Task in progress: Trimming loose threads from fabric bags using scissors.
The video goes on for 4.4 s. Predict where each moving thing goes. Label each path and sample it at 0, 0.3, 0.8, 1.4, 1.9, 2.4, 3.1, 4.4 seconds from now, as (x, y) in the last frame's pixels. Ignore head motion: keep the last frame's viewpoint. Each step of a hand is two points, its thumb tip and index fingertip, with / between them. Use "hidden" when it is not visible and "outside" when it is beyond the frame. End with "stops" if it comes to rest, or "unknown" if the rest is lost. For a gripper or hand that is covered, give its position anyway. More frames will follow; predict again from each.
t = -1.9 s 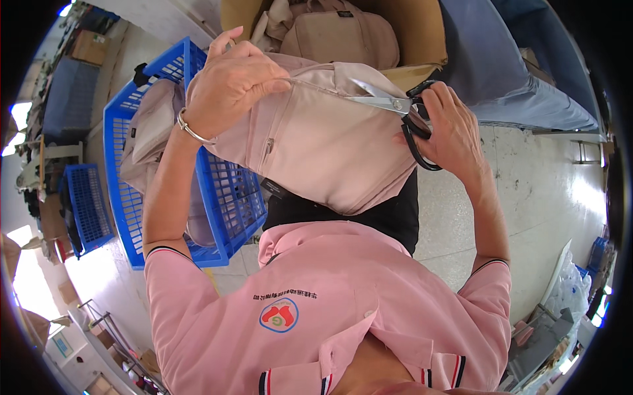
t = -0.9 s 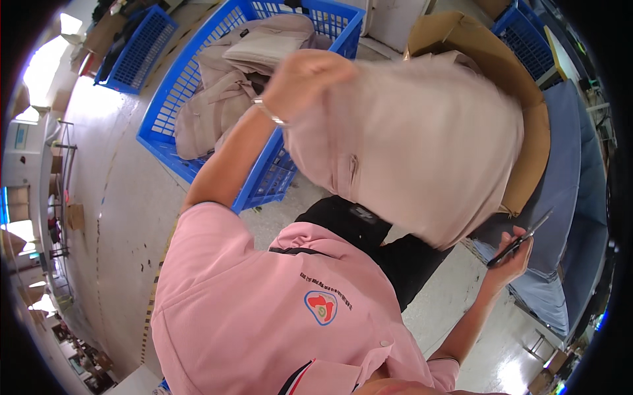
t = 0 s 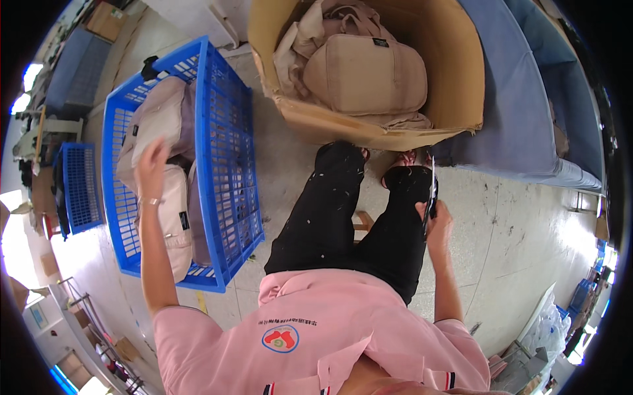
black-handled scissors: (431, 196) (423, 202) (422, 205) (436, 210) (425, 217) (418, 198) (416, 202) (436, 166)
pale pink fabric bag: (366, 74) (366, 74) (366, 81) (352, 67) (346, 161) (345, 161) (335, 152) (348, 166)
left hand: (163, 155)/(160, 143) (319, 55)/(316, 38) (342, 57)/(327, 46) (201, 103)/(200, 84) (282, 214)/(284, 203) (281, 215)/(283, 203) (262, 218)/(254, 197) (312, 91)/(325, 79)
right hand: (415, 204)/(431, 212) (410, 210)/(426, 211) (408, 208)/(427, 212) (422, 210)/(429, 216) (406, 227)/(422, 229) (399, 208)/(421, 215) (402, 207)/(414, 216) (426, 192)/(454, 173)

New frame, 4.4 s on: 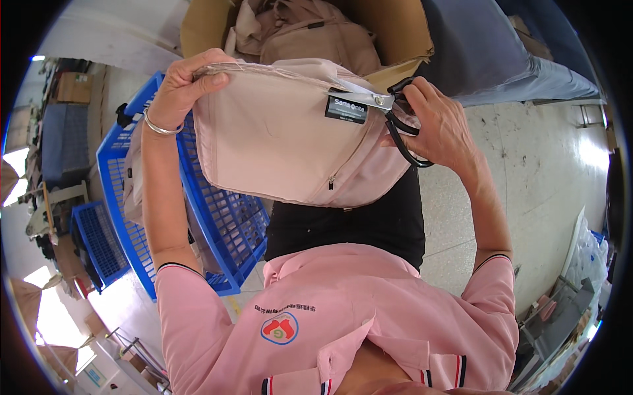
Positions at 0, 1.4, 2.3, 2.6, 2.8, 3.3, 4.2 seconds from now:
black-handled scissors: (388, 104) (335, 82) (312, 62) (309, 63) (308, 61) (314, 69) (424, 110)
pale pink fabric bag: (292, 133) (269, 155) (275, 161) (276, 163) (272, 163) (269, 174) (137, 175)
left hand: (225, 82)/(234, 66) (225, 101)/(235, 81) (242, 94)/(252, 68) (247, 96)/(254, 78) (244, 97)/(253, 83) (227, 107)/(240, 86) (86, 231)/(84, 231)
right hand: (386, 134)/(412, 104) (333, 120)/(361, 74) (320, 107)/(342, 58) (319, 111)/(344, 57) (318, 111)/(347, 57) (319, 110)/(339, 68) (413, 128)/(421, 125)

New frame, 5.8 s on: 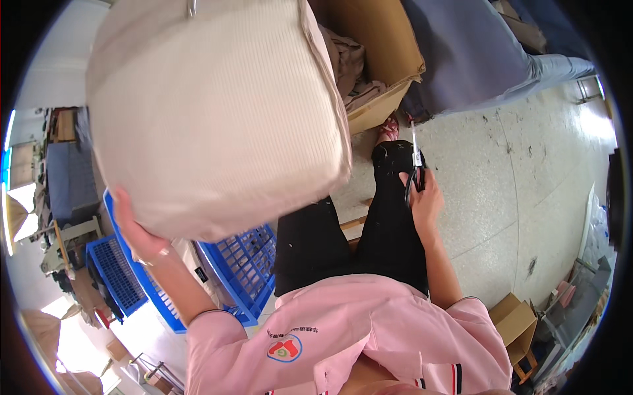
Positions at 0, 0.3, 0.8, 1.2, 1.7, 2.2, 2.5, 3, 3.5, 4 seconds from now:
black-handled scissors: (416, 166) (410, 179) (382, 181) (373, 170) (387, 171) (417, 181) (400, 197) (395, 209) (410, 201) (454, 187)
pale pink fabric bag: (218, 118) (295, 182) (291, 174) (289, 173) (267, 184) (252, 210) (299, 198) (302, 202) (305, 199) (238, 276)
left hand: (118, 178)/(130, 162) (254, 239)/(256, 230) (258, 236)/(258, 225) (260, 236)/(259, 226) (233, 259)/(212, 242) (151, 238)/(151, 227) (229, 247)/(232, 238) (233, 257)/(237, 249) (253, 267)/(242, 254) (146, 308)/(115, 242)
right hand: (403, 177)/(419, 178) (396, 194)/(405, 203) (364, 203)/(398, 194) (357, 194)/(388, 189) (371, 190)/(388, 198) (402, 192)/(402, 195) (387, 213)/(400, 222) (377, 230)/(403, 231) (389, 218)/(405, 227) (434, 197)/(426, 185)

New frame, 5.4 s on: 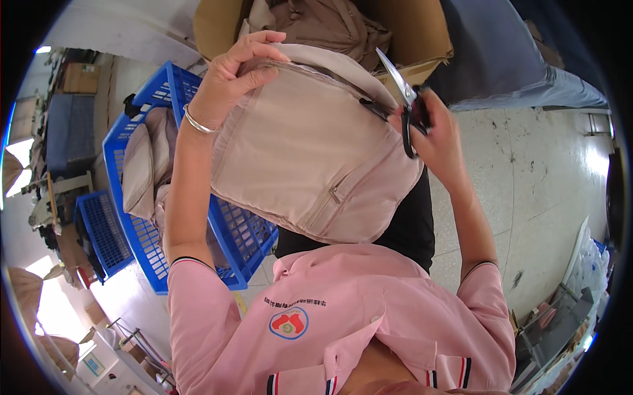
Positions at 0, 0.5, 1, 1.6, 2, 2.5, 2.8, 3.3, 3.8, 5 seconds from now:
black-handled scissors: (410, 99) (359, 71) (409, 66) (456, 80) (461, 73) (464, 90) (441, 113) (438, 134) (376, 154) (330, 198)
pale pink fabric bag: (312, 146) (309, 147) (325, 138) (349, 126) (341, 122) (266, 124) (212, 148) (225, 145) (249, 146) (246, 146)
left hand: (274, 75)/(281, 61) (295, 73)/(302, 52) (342, 64)/(327, 40) (292, 77)/(273, 53) (294, 163)/(283, 147) (249, 178)/(255, 166) (185, 181)/(196, 164) (218, 183)/(215, 163) (204, 179)/(233, 150) (279, 200)/(298, 188)
right hand: (392, 119)/(411, 105) (339, 98)/(357, 77) (378, 96)/(400, 85) (421, 108)/(438, 98) (430, 95)/(444, 85) (441, 102)/(445, 92) (420, 123)/(424, 114) (417, 145)/(422, 139) (363, 179)/(363, 166) (330, 236)/(351, 199)

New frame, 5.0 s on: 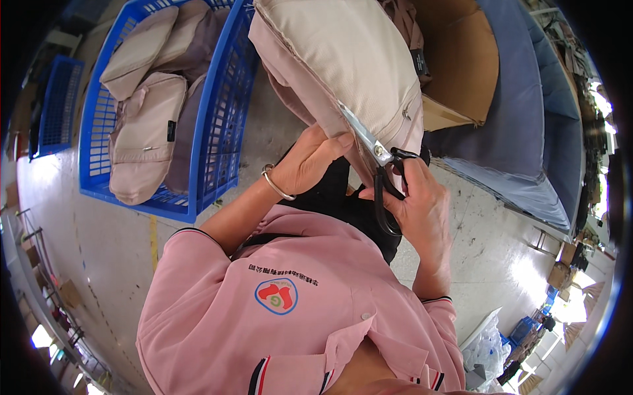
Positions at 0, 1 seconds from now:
black-handled scissors: (384, 160) (365, 143)
pale pink fabric bag: (346, 74) (332, 69)
left hand: (346, 135)/(356, 137) (336, 138)/(342, 148)
right hand: (364, 193)/(400, 170) (342, 176)/(380, 161)

